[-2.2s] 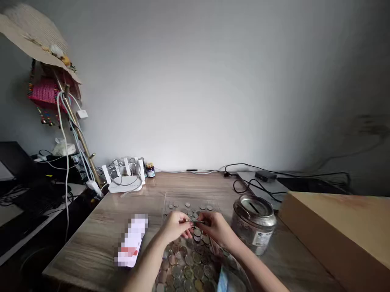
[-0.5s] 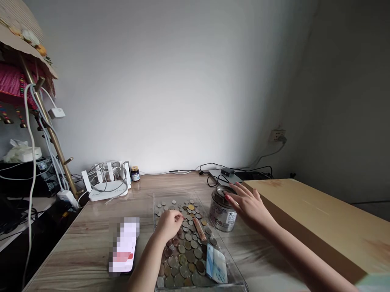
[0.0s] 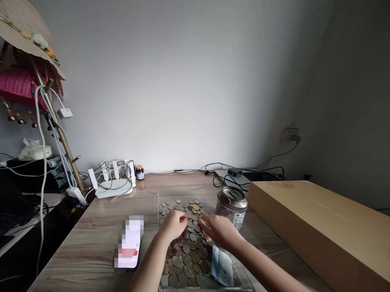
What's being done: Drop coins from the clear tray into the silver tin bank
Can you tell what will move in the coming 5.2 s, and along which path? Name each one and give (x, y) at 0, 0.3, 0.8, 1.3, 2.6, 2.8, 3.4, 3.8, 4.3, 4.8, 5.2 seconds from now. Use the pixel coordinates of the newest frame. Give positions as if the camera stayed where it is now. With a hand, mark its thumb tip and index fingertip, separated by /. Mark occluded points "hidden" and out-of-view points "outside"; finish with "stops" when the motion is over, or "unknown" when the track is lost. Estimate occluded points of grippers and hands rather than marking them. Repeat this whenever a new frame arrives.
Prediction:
folded reddish-brown banknote: (207, 235) (200, 225) (190, 208) (243, 175) hidden hidden hidden hidden hidden hidden hidden
blue banknote: (222, 266) (222, 266) (222, 266) (222, 266) (222, 266) (222, 266) (221, 266) (195, 229) (184, 214) (184, 211) (189, 210)
left hand: (188, 218)/(189, 223) (184, 214)/(186, 215) (193, 215)/(191, 221) (191, 213)/(191, 218) (188, 216)/(190, 219) (187, 215)/(190, 219) (188, 217)/(190, 220) (188, 209)/(191, 219) (187, 210)/(183, 215) (187, 211)/(181, 213) (190, 210)/(185, 214)
right hand: (202, 220)/(206, 224) (195, 216)/(195, 213) (191, 206)/(192, 208) (232, 180)/(234, 182) (234, 185)/(233, 192) (238, 189)/(233, 190) (223, 249)/(213, 251) (200, 226)/(200, 227) (186, 211)/(184, 211) (188, 211)/(186, 212) (189, 209)/(191, 209)

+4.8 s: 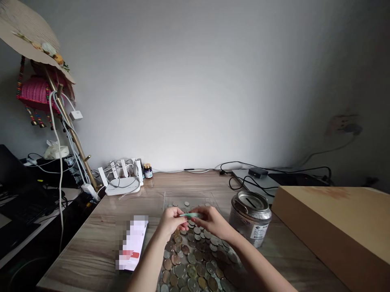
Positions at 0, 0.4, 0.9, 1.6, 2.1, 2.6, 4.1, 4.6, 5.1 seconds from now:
blue banknote: (190, 215) (195, 214) (223, 191) (246, 186) hidden hidden hidden hidden hidden
right hand: (192, 217)/(190, 217) (193, 214)/(197, 214) (215, 192)/(219, 196) (247, 195)/(251, 195) (245, 192)/(242, 195) (251, 189)/(242, 187) (213, 288)/(200, 249) outside/(211, 291) outside

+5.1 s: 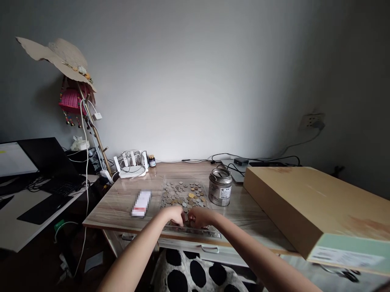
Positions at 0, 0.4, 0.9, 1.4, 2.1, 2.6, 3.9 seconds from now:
handful of coins: hidden (181, 216) (182, 203) (188, 207) (188, 204) hidden (188, 205)
left hand: (181, 230)/(183, 225) (186, 213)/(185, 209) (184, 198)/(185, 196) (185, 200)/(187, 199) (187, 192)/(190, 204) unknown
right hand: (199, 229)/(192, 227) (196, 220)/(194, 219) (182, 197)/(182, 201) (197, 182)/(196, 186) (206, 172)/(211, 177) (203, 174)/(203, 175) (219, 172)/(219, 171)

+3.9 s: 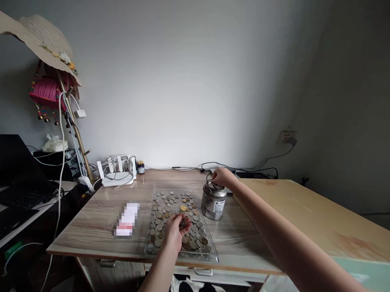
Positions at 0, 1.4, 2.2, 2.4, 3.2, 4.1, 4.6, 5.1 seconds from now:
handful of coins: (183, 224) (182, 225) (177, 222) stops
left hand: (182, 215)/(184, 216) (182, 219)/(182, 215) (176, 214)/(175, 212) (175, 214)/(174, 211) stops
right hand: (214, 184)/(213, 183) (218, 182)/(218, 183) (182, 223)/(183, 224) (180, 220)/(180, 221) (217, 184)/(215, 184) (214, 180)/(216, 181) (195, 199)/(195, 201) (182, 240)/(178, 240)

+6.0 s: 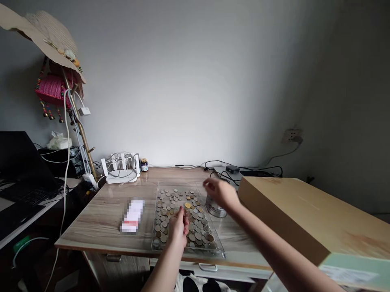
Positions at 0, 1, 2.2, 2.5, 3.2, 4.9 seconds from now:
left hand: (182, 205)/(187, 214) (184, 209)/(186, 209) (192, 217)/(197, 215) (195, 242)/(194, 232) (187, 225)/(189, 232) unknown
right hand: (205, 186)/(203, 187) (220, 179)/(217, 180) (206, 199)/(203, 201) (202, 240)/(198, 239) (226, 181)/(222, 180) (196, 240)/(194, 237)

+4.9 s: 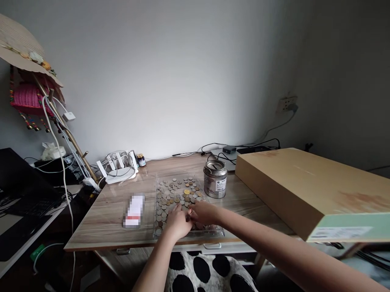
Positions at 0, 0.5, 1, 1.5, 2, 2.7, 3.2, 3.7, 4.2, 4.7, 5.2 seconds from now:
handful of coins: hidden hidden hidden hidden (175, 197) (176, 186) (178, 191) (178, 189) (177, 187) (179, 190) (174, 189)
right hand: (195, 225)/(194, 222) (206, 233)/(200, 225) (218, 227)/(213, 231) (207, 231)/(203, 234) (188, 205)/(190, 205) (179, 179)/(177, 180) (213, 163)/(214, 165) (205, 160)/(204, 160) (180, 177)/(178, 178) (211, 163)/(214, 164) (174, 184)/(178, 188)

